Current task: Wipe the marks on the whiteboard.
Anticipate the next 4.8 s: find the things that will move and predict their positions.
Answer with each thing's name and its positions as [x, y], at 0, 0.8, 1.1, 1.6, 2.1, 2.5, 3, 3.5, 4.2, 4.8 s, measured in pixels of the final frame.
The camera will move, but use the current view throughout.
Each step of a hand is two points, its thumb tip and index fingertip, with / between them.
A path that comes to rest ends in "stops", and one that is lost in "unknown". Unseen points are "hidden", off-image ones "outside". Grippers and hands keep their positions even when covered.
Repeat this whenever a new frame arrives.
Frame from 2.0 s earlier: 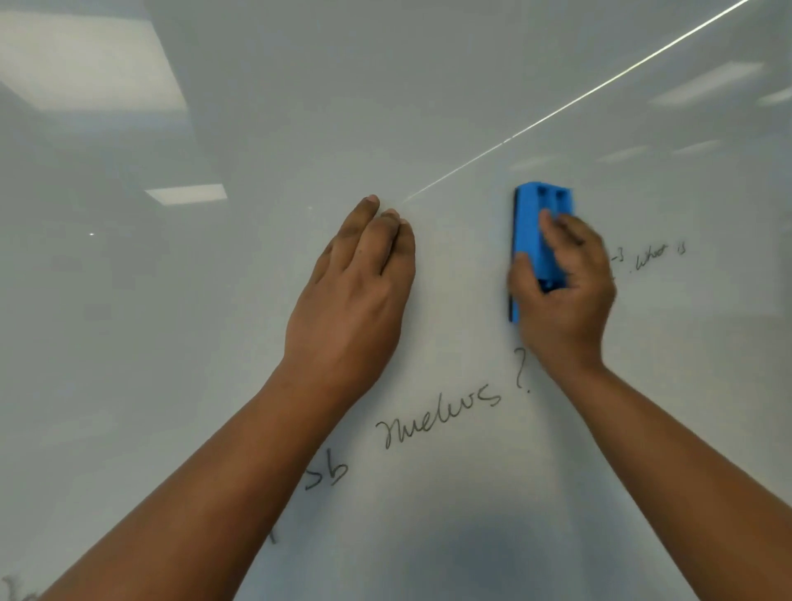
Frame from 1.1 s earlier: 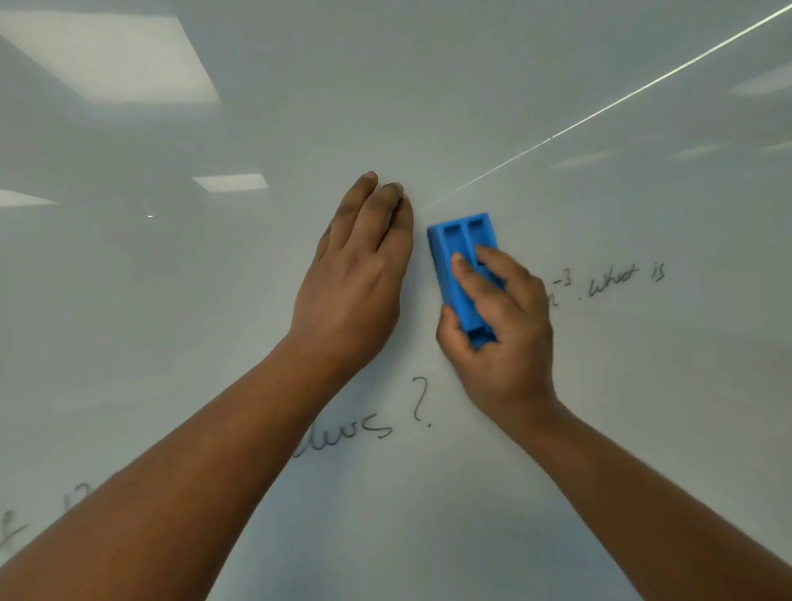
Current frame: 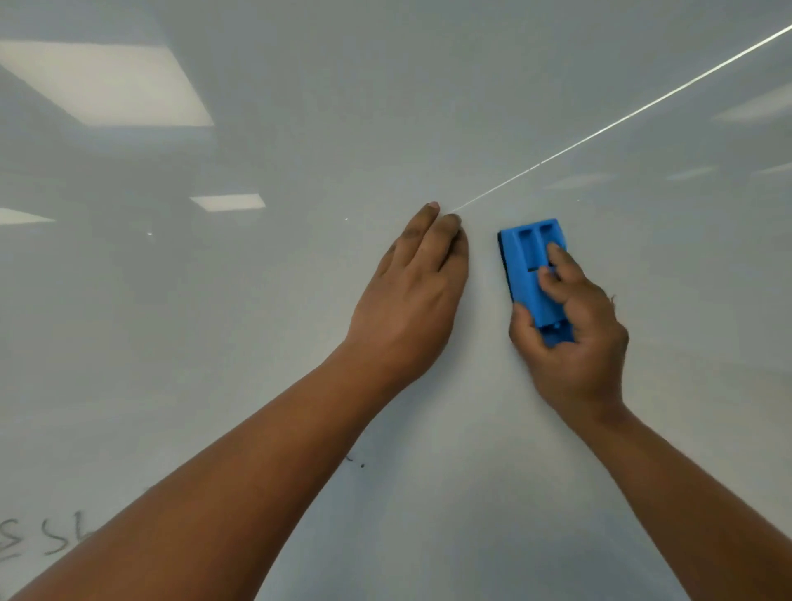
blue whiteboard eraser: [538, 284] [645, 279] [534, 294] [441, 275] [230, 338] [78, 364] [35, 350] outside outside outside
left hand: [437, 270]/[453, 222] [487, 277]/[509, 247] [430, 286]/[456, 254] [334, 309]/[315, 250] [122, 328]/[147, 279] outside/[7, 307] outside outside outside outside
right hand: [524, 307]/[547, 271] [624, 292]/[654, 267] [518, 322]/[540, 283] [419, 300]/[447, 263] [221, 370]/[246, 334] [57, 400]/[96, 359] [15, 385]/[63, 357] outside outside outside

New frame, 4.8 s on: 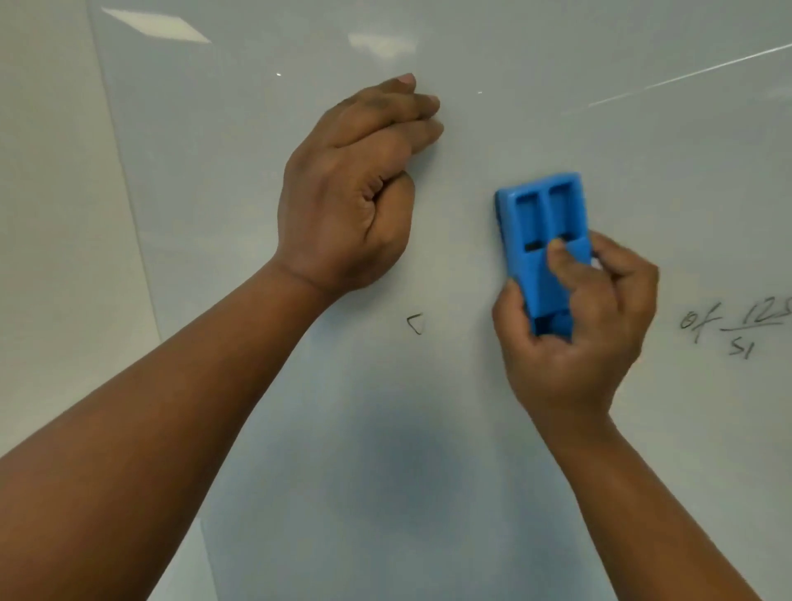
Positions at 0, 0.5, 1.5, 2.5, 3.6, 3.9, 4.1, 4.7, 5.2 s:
blue whiteboard eraser: [547, 258] [516, 305] [719, 307] outside outside outside outside outside outside
left hand: [376, 155]/[419, 122] [402, 176]/[439, 150] [603, 230]/[642, 209] [703, 277]/[780, 233] outside outside outside outside outside
right hand: [518, 278]/[554, 249] [476, 317]/[520, 292] [679, 318]/[712, 289] outside outside outside outside outside outside

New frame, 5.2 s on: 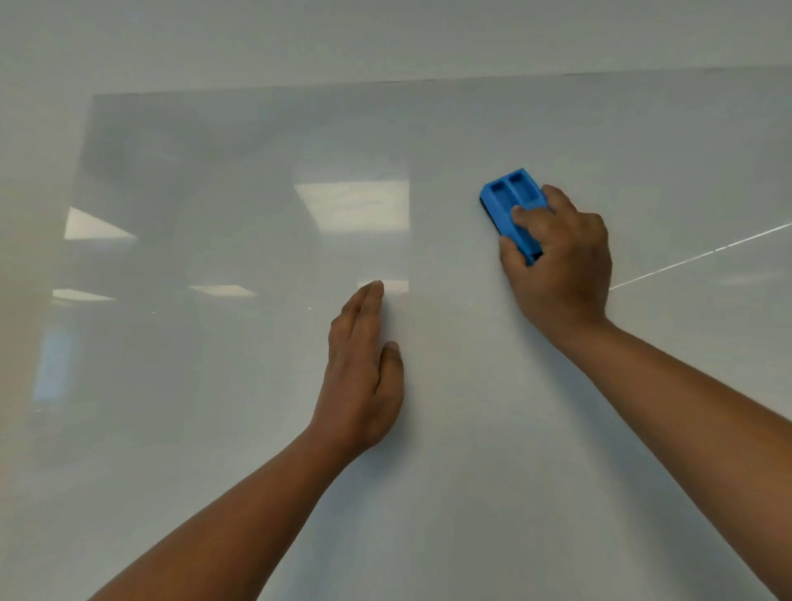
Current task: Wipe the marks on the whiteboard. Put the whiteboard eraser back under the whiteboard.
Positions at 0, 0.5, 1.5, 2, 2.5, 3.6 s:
blue whiteboard eraser: [522, 218] [374, 248] [560, 507] outside outside outside
left hand: [386, 344]/[373, 287] [250, 378]/[231, 330] [547, 514]/[533, 445] outside outside outside
right hand: [510, 240]/[519, 215] [371, 274]/[368, 248] [541, 525]/[548, 515] outside outside outside

